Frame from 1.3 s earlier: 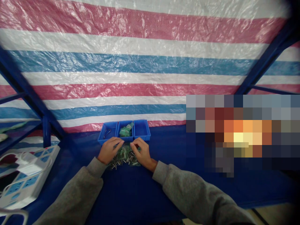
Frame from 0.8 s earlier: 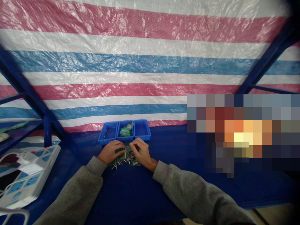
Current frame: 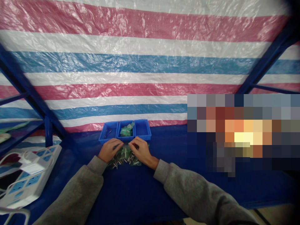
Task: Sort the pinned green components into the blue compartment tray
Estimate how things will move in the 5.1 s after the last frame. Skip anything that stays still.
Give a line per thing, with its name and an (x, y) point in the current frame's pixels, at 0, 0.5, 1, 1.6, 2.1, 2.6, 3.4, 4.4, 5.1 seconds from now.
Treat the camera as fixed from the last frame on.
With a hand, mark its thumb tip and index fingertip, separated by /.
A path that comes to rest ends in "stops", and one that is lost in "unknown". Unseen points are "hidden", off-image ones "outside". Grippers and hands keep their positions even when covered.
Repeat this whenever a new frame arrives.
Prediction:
right hand: (130, 145)/(130, 147) (130, 163)/(134, 152) (131, 162)/(133, 154) (129, 160)/(133, 155) (130, 157)/(132, 155) (131, 154)/(132, 154) (132, 152)/(133, 154) (129, 159)/(131, 153) (130, 145)/(129, 145)

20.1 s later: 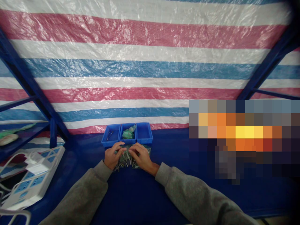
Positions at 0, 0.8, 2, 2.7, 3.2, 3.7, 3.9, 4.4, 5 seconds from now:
left hand: (125, 148)/(124, 144) (126, 149)/(124, 151) (125, 148)/(125, 151) (127, 150)/(126, 148) (125, 148)/(126, 146) (125, 148)/(127, 146) (124, 147)/(126, 145) (125, 148)/(128, 145) (125, 148)/(124, 153)
right hand: (131, 151)/(129, 152) (133, 149)/(131, 150) (132, 150)/(131, 151) (133, 148)/(130, 148) (135, 147)/(131, 148) (136, 147)/(132, 147) (135, 148)/(131, 146) (131, 151)/(129, 149) (133, 149)/(131, 148)

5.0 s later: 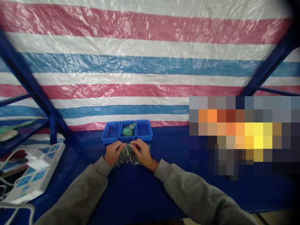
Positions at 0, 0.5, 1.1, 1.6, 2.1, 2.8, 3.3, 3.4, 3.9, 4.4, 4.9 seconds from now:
left hand: (125, 145)/(123, 150) (126, 146)/(124, 151) (126, 146)/(124, 153) (127, 148)/(123, 154) (126, 147)/(124, 152) (123, 143)/(127, 139) (127, 146)/(126, 147) (126, 146)/(126, 146) (126, 146)/(127, 143) (125, 145)/(126, 146) (126, 146)/(127, 147)

